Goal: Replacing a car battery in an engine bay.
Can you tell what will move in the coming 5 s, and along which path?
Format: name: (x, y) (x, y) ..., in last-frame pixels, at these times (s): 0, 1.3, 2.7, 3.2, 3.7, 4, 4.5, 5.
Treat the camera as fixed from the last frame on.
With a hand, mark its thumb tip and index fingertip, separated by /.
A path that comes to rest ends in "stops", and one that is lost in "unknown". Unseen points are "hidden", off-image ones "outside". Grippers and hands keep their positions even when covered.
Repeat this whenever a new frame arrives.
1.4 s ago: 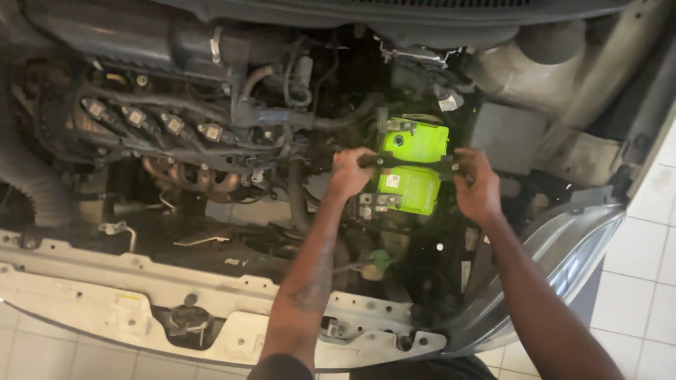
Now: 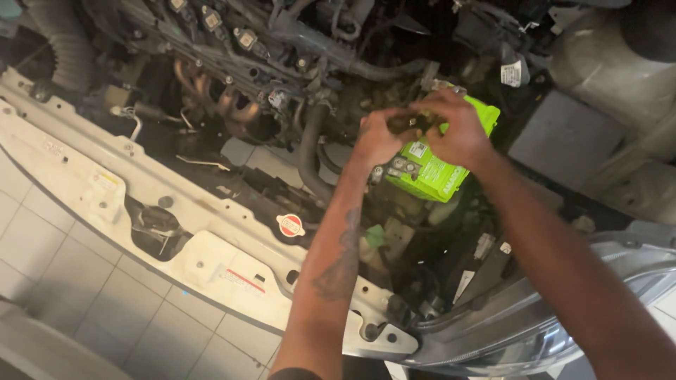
black battery hold-down bracket: (439, 131) (444, 137) (437, 137) (436, 136) (443, 140) (444, 145) (453, 139) (453, 132)
left hand: (418, 136)/(410, 116) (419, 137)/(410, 117) (419, 133)/(405, 109) (420, 134)/(400, 104) (415, 138)/(401, 110) (415, 135)/(403, 112) (415, 138)/(399, 108) (355, 246)/(337, 221)
right hand: (435, 128)/(423, 121) (423, 126)/(416, 113) (423, 126)/(414, 119) (427, 127)/(419, 117) (480, 183)/(491, 165) (473, 179)/(488, 161) (477, 170)/(490, 159) (483, 163)/(492, 161)

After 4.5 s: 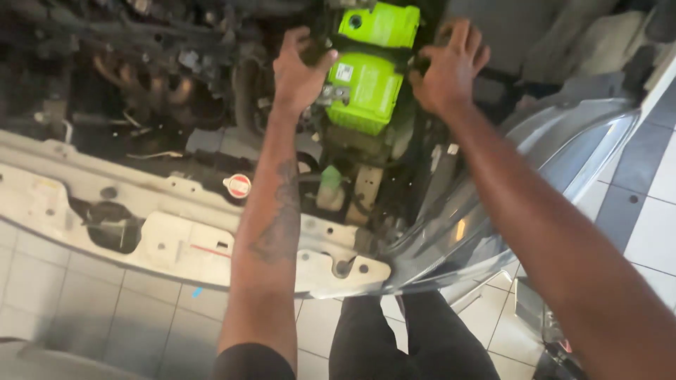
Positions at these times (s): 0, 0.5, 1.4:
black battery hold-down bracket: (373, 51) (372, 44) (354, 41)
left hand: (332, 61)/(306, 34) (287, 181)/(258, 160) (418, 155)/(405, 148)
right hand: (409, 79)/(418, 63) (412, 69)/(420, 63) (399, 65)/(406, 49)

